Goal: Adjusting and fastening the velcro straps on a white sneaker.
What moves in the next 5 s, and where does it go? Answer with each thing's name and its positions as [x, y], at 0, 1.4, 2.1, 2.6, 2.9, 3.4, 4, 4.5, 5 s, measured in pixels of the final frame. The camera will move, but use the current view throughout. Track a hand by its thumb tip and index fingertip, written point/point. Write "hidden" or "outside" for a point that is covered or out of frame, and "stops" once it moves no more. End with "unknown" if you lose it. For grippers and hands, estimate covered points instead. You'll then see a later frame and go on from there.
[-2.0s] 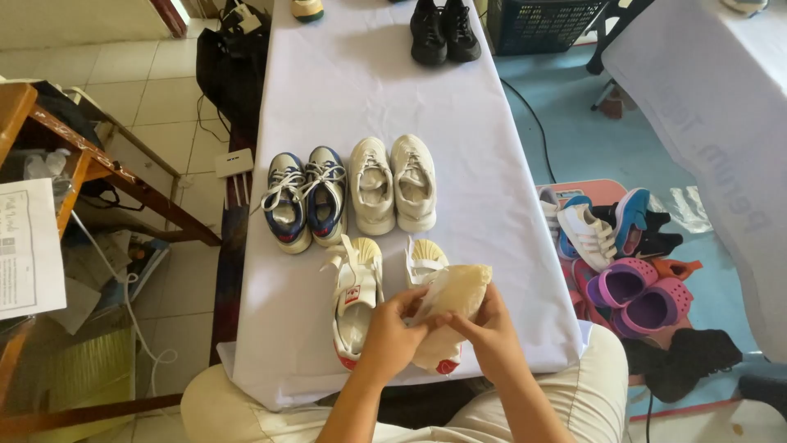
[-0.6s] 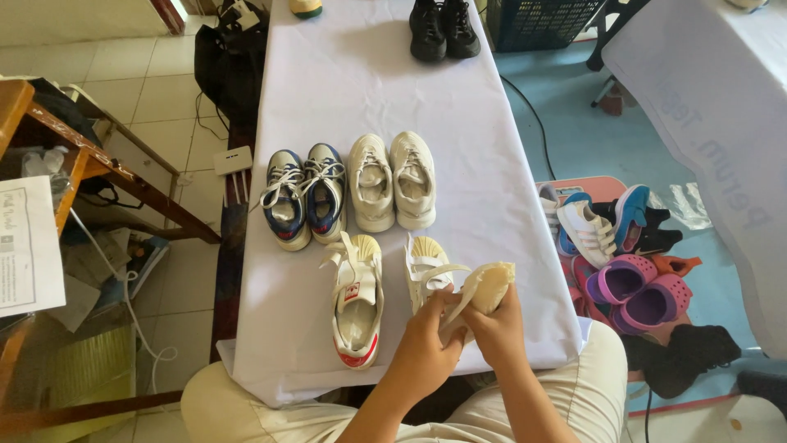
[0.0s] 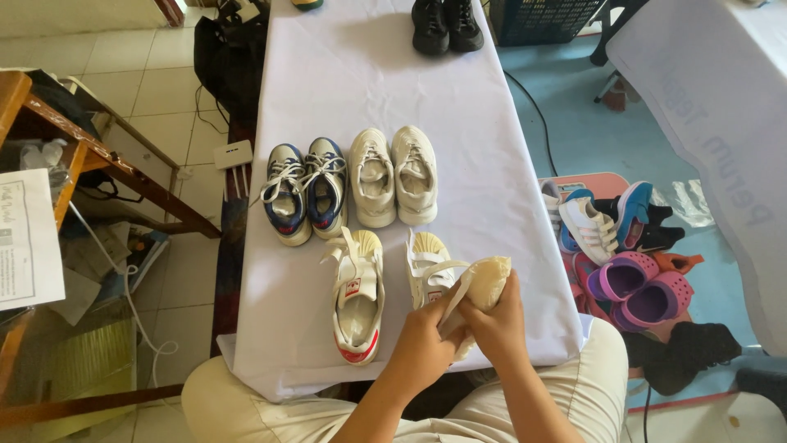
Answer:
cream paper shoe stuffing: [476, 299] [466, 285] [462, 282] [437, 288] [452, 302] [454, 302] [456, 314] stops
left hand: [470, 327]/[471, 274] [450, 328]/[440, 276] [461, 325]/[436, 272] [438, 299]/[438, 279] [439, 301]/[454, 282] [449, 302]/[448, 279] [439, 296]/[452, 307] [438, 293]/[459, 295] [434, 294]/[441, 307]
right hand: [462, 301]/[483, 279] [443, 298]/[454, 277] [448, 298]/[460, 267] [464, 292]/[457, 255] [452, 300]/[445, 280] [447, 304]/[457, 268] [449, 306]/[454, 274] [461, 302]/[453, 284] [447, 322]/[433, 284]

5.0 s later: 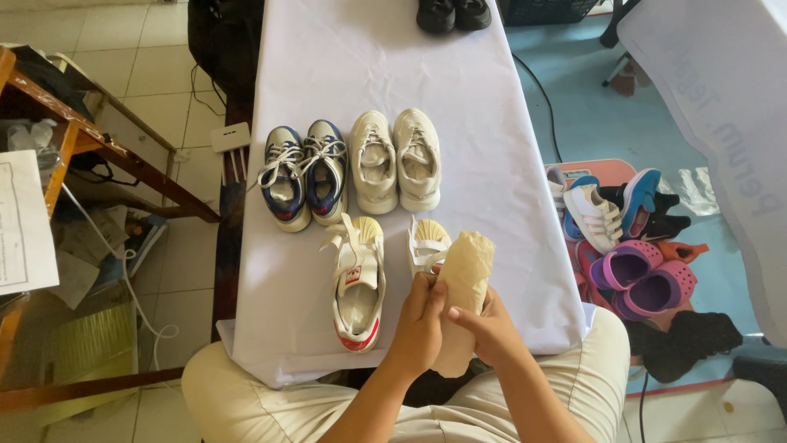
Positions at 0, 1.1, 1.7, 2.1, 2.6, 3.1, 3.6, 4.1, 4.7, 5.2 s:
cream paper shoe stuffing: [462, 300] [491, 280] [482, 307] [479, 298] [497, 310] [493, 291] [496, 288] [495, 288] [491, 300] [484, 293]
left hand: [438, 281]/[444, 295] [492, 339]/[472, 252] [428, 272]/[443, 281] [425, 278]/[444, 272] [437, 279]/[430, 270] [446, 284]/[466, 289] [440, 285]/[457, 285] [444, 290]/[461, 280] [445, 309]/[458, 296] [444, 306]/[459, 310]
right hand: [450, 311]/[436, 271] [479, 276]/[480, 251] [456, 308]/[470, 278] [451, 302]/[448, 271] [467, 312]/[468, 289] [471, 297]/[470, 271] [466, 297]/[464, 275] [471, 298]/[470, 279] [465, 312]/[443, 299] [452, 306]/[439, 281]

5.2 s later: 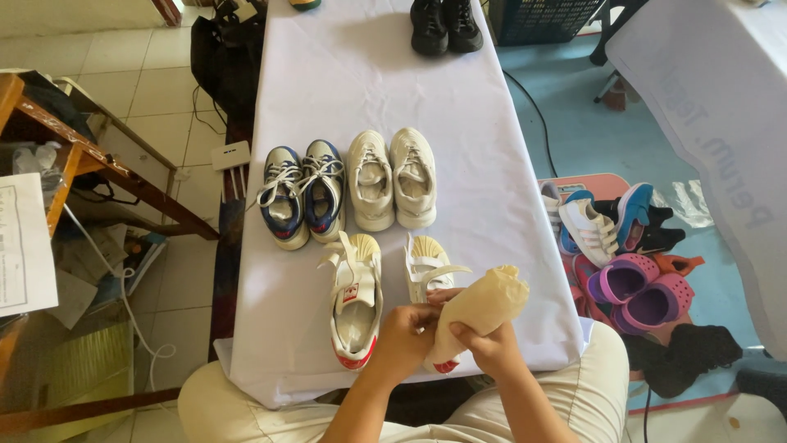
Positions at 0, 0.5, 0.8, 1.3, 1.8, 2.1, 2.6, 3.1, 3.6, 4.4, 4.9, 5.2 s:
cream paper shoe stuffing: [481, 311] [479, 297] [482, 300] [499, 287] [487, 282] [494, 279] [492, 280] [488, 282] [426, 316] [424, 324] [447, 301] [490, 276]
white velcro sneaker with red heel: [430, 279] [430, 279] [430, 279] [430, 279] [430, 279] [430, 279] [430, 279] [430, 279] [430, 279] [430, 279] [430, 279] [440, 306]
left hand: [442, 324]/[457, 329] [450, 324]/[461, 311] [441, 319]/[446, 300] [461, 327]/[461, 312] [458, 321]/[454, 306] [456, 312]/[451, 304] [462, 335]/[452, 309] [450, 339]/[453, 307] [447, 310]/[427, 267] [412, 293]/[426, 286] [402, 279]/[403, 266] [443, 316]/[432, 274]
right hand: [450, 325]/[437, 300] [455, 316]/[439, 295] [453, 325]/[441, 298] [472, 299]/[463, 285] [470, 289]/[457, 286] [476, 282]/[458, 285] [477, 287]/[456, 286] [474, 288]/[459, 287] [417, 336]/[418, 322] [419, 341]/[418, 296] [445, 317]/[453, 284] [485, 290]/[507, 288]

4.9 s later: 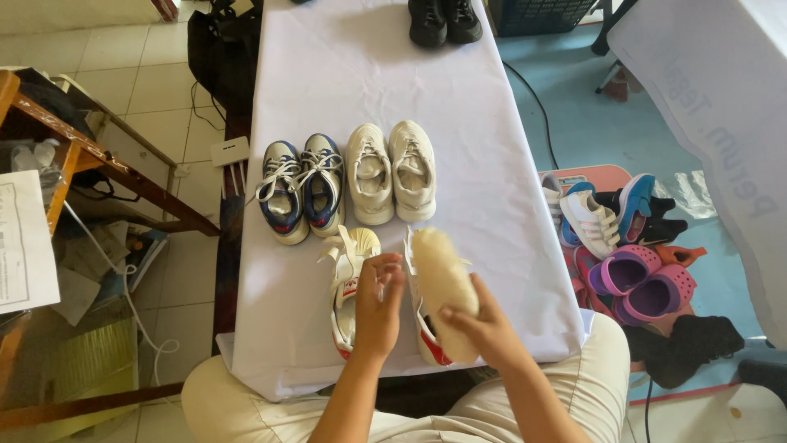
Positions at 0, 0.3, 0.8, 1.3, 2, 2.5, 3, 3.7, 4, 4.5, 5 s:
cream paper shoe stuffing: [444, 293] [488, 268] [482, 271] [474, 272] [481, 277] [438, 307] [432, 306] [396, 289] [400, 281] [433, 272] [411, 284]
white velcro sneaker with red heel: [421, 303] [435, 296] [436, 295] [439, 296] [426, 294] [411, 276] stops
left hand: [399, 271]/[400, 259] [440, 308]/[429, 267] [435, 288]/[418, 297] [428, 302]/[433, 288] [413, 268]/[406, 263] [443, 298]/[463, 279] [437, 290]/[450, 277] [379, 288]/[411, 267] [373, 283]/[416, 270] [388, 280]/[393, 251] [419, 281]/[417, 248]
right hand: [442, 309]/[451, 277] [483, 282]/[505, 280] [478, 284]/[499, 278] [468, 291]/[492, 282] [475, 289]/[497, 282] [436, 325]/[423, 293] [436, 324]/[425, 307] [444, 306]/[433, 283] [423, 320]/[424, 285] [454, 298]/[454, 279] [437, 312]/[435, 288]

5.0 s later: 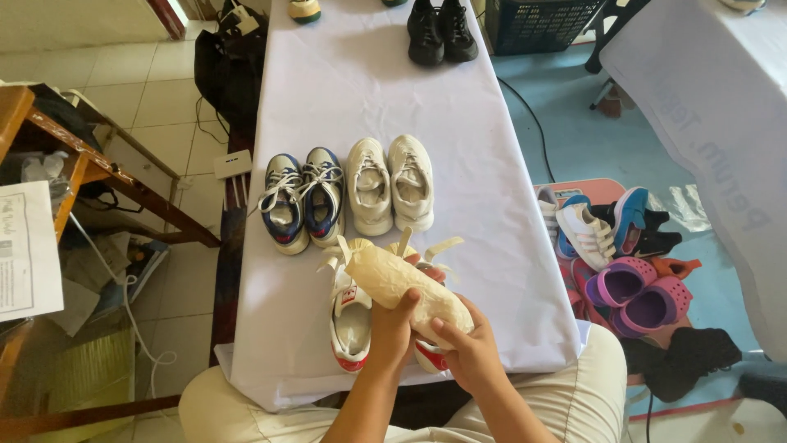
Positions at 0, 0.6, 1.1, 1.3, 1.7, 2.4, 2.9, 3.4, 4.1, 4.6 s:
cream paper shoe stuffing: [409, 293] [428, 289] [433, 317] [431, 327] [440, 312] [455, 301] [457, 309] [441, 332] [441, 346] [442, 348]
left hand: [417, 288]/[415, 258] [366, 283]/[358, 246] [432, 321]/[429, 295] [438, 352]/[424, 325] [443, 339]/[421, 313] [443, 302]/[443, 314] [446, 302]/[444, 319] [441, 304]/[436, 271] [425, 301]/[446, 303] [433, 302]/[431, 313]
right hand: [435, 320]/[433, 297] [449, 313]/[457, 292] [442, 329]/[445, 312] [441, 340]/[442, 319] [443, 326]/[460, 287] [451, 311]/[442, 301] [447, 308]/[429, 289] [431, 329]/[418, 332] [432, 345]/[419, 353] [434, 348]/[417, 356]

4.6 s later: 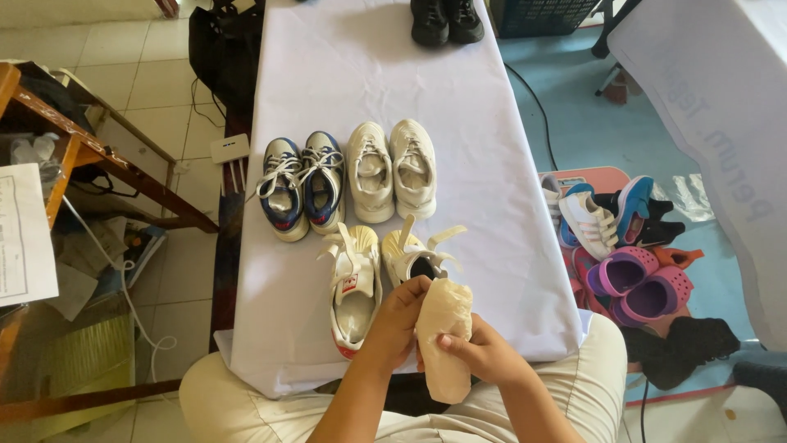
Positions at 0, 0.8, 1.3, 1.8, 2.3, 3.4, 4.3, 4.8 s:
cream paper shoe stuffing: [445, 338] [452, 316] [482, 293] [477, 293] [472, 295] [443, 331] [435, 367] [462, 335]
white velcro sneaker with red heel: [414, 268] [414, 268] [418, 294] [419, 292] [420, 295] [421, 285] stops
left hand: [436, 291]/[435, 303] [443, 300]/[449, 261] [428, 305]/[425, 296] [422, 315]/[415, 277] [409, 310]/[409, 266] [417, 366]/[427, 340] [405, 363]/[451, 350] [431, 320]/[448, 300]
right hand: [438, 338]/[420, 346] [446, 315]/[436, 314] [473, 294]/[461, 295] [466, 295]/[447, 300] [460, 296]/[444, 296] [461, 379]/[453, 287] [454, 390]/[431, 346] [482, 344]/[475, 317]

